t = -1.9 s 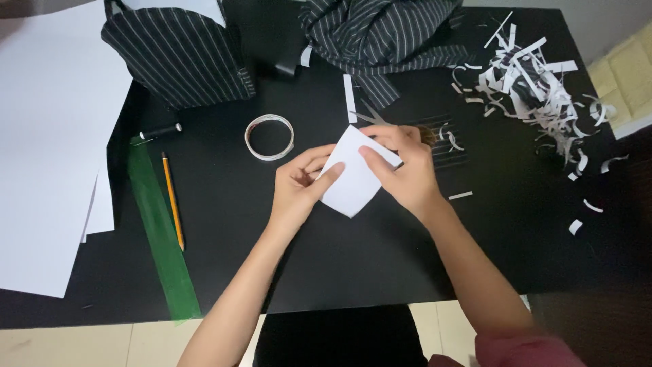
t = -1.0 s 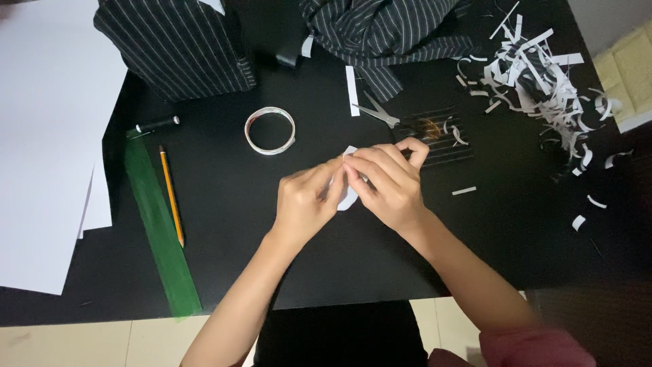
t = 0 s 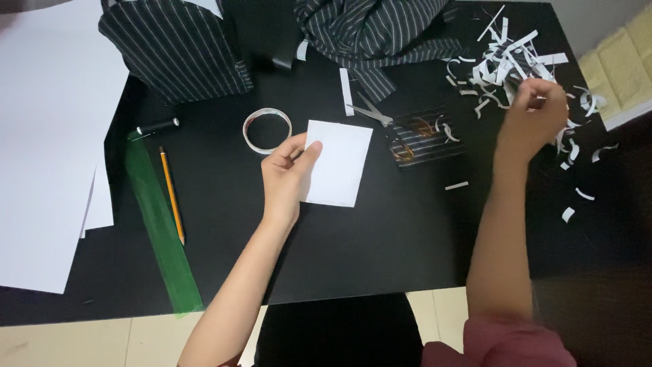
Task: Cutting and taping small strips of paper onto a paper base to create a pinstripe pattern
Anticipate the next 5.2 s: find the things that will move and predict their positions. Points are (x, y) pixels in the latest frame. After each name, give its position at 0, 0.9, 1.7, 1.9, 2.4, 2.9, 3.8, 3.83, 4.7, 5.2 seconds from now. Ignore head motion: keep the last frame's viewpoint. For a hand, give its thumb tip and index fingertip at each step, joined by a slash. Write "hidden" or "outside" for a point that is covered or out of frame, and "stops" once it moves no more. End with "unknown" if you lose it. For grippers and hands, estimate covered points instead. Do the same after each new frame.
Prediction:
white paper rectangle: (336, 163) (341, 155) (340, 158) (346, 162) (343, 156) (341, 161) (351, 164) (355, 160) (352, 183) (351, 186)
white tape backing strip: hidden (324, 138) (327, 139) (327, 139) (328, 138) (329, 141) (310, 138) (302, 126) (478, 75) hidden
left hand: (317, 146)/(320, 134) (332, 151)/(331, 147) (329, 155)/(332, 154) (330, 154)/(334, 153) (332, 156)/(335, 153) (330, 157)/(332, 159) (298, 141)/(303, 145) (292, 139)/(297, 142) (349, 162)/(327, 123) (349, 181)/(336, 135)
right hand: (526, 88)/(524, 84) (341, 158)/(335, 149) (339, 162)/(333, 154) (341, 159)/(334, 153) (341, 161)/(334, 155) (341, 166)/(332, 161) (363, 147)/(353, 144) (367, 144)/(358, 141) (483, 81)/(476, 79) (569, 109)/(569, 94)

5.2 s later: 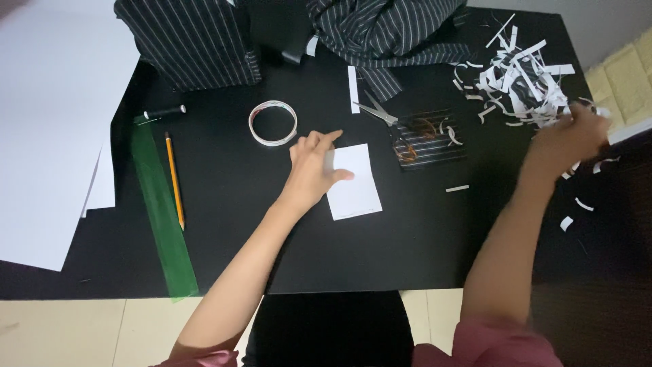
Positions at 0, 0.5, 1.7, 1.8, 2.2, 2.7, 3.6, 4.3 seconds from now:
white paper rectangle: (352, 182) (352, 148) (353, 146) (355, 136) (360, 140) (357, 139) (333, 191) (465, 91)
small pinstriped fabric rectangle: (428, 140) (428, 140) (428, 140) (428, 140) (428, 140) (428, 140) (428, 140) (439, 147)
white tape backing strip: hidden (335, 146) (452, 86) (523, 76) (573, 112) hidden hidden hidden
left hand: (351, 177)/(341, 131) (346, 153)/(343, 140) (332, 146)/(330, 138) (322, 140)/(317, 137) (325, 145)/(319, 135) (320, 146)/(319, 129) (266, 129)/(273, 120) (415, 172)/(420, 162)
right hand: (572, 120)/(573, 105) (345, 149)/(344, 147) (461, 95)/(459, 101) (550, 90)/(526, 90) (582, 110)/(579, 112) (485, 81)/(467, 80) (347, 155)/(342, 152) (472, 110)/(454, 111)

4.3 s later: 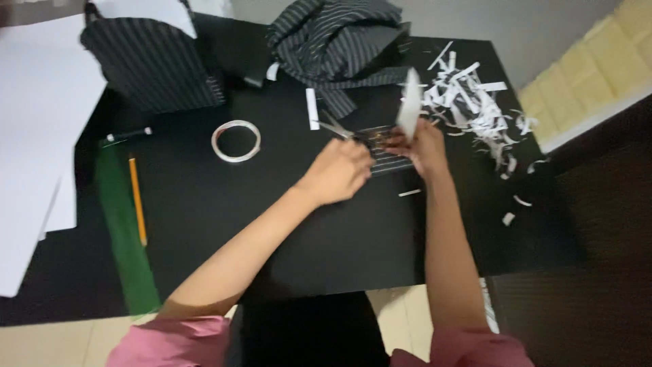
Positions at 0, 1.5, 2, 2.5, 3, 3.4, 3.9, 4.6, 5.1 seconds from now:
white paper rectangle: (410, 104) (420, 125) (338, 201) stops
small pinstriped fabric rectangle: (387, 151) (338, 199) (333, 205) stops
scissors with amber handles: (361, 139) hidden (430, 132) stops
left hand: (368, 174)/(372, 165) (318, 233)/(322, 206) (316, 260)/(318, 230) (316, 258)/(321, 222) (316, 259)/(319, 228) (321, 249)/(322, 227) (326, 237)/(330, 219) (325, 222)/(328, 216) (330, 214)/(333, 199)
right hand: (418, 120)/(403, 122) (435, 116)/(417, 118) (327, 166)/(332, 173) (320, 168)/(332, 174) (322, 169)/(329, 169) (322, 171)/(330, 166) (325, 168)/(334, 158) (333, 183)/(331, 161) (334, 185)/(337, 169)

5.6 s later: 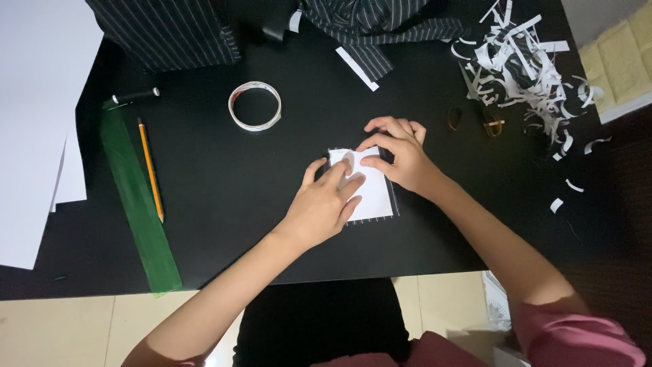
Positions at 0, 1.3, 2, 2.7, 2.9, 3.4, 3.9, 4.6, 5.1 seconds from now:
left hand: (358, 201)/(361, 182) (358, 201)/(363, 183) (358, 203)/(361, 184) (358, 199)/(362, 181) (358, 199)/(362, 181) (358, 201)/(363, 183) (371, 202)/(368, 182) (377, 197)/(369, 180) (376, 196)/(369, 178)
right hand: (360, 163)/(361, 150) (352, 165)/(338, 138) (353, 161)/(329, 157) (368, 165)/(366, 155) (373, 162)/(369, 138) (370, 160)/(371, 154) (408, 147)/(397, 139) (365, 167)/(360, 140) (361, 167)/(351, 131)

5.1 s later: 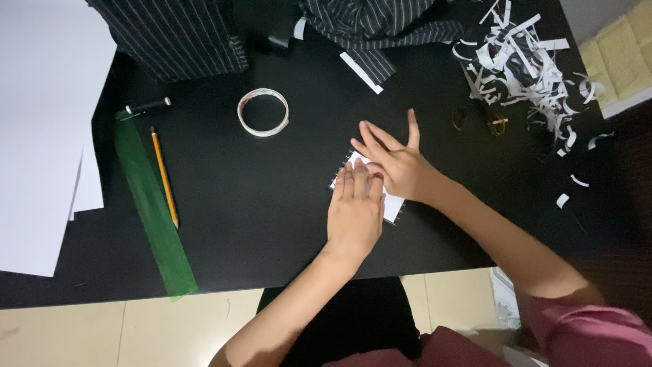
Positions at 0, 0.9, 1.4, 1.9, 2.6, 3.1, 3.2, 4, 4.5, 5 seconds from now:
white paper rectangle: (371, 188) (375, 189) (375, 187) (365, 173) (371, 172) (370, 170) (366, 171) (369, 190) stops
small pinstriped fabric rectangle: (371, 188) (375, 189) (375, 188) (364, 175) (371, 173) (369, 171) (366, 172) (368, 189) stops
left hand: (383, 196)/(375, 178) (383, 199)/(376, 179) (371, 185)/(370, 178) unknown
right hand: (366, 167)/(356, 133) (394, 183)/(380, 156) (386, 192)/(381, 158) (387, 151)/(372, 125) (401, 168)/(405, 130) (407, 165)/(396, 139) (397, 174)/(384, 149) (398, 171)/(380, 155) (393, 173)/(372, 155) (377, 160)/(384, 149)

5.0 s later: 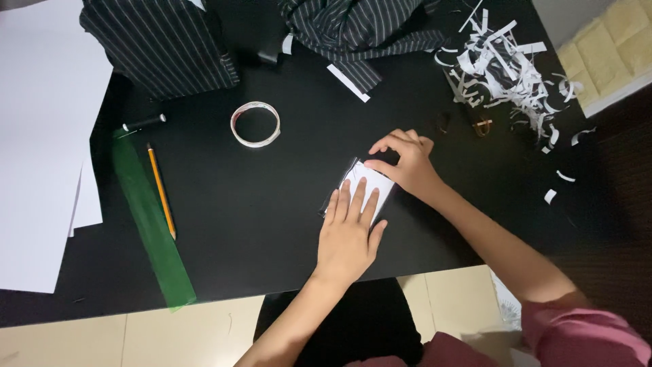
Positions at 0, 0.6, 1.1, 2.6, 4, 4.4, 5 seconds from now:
left hand: (387, 223)/(376, 192) (390, 230)/(375, 191) (392, 232)/(377, 193) (389, 219)/(376, 192) (390, 223)/(375, 193) (390, 222)/(375, 191) (384, 202)/(355, 176)
right hand: (366, 165)/(372, 154) (370, 160)/(374, 149) (380, 181)/(364, 162) (373, 173)/(353, 162) (399, 184)/(382, 151) (400, 207)/(376, 176) (422, 160)/(414, 126)

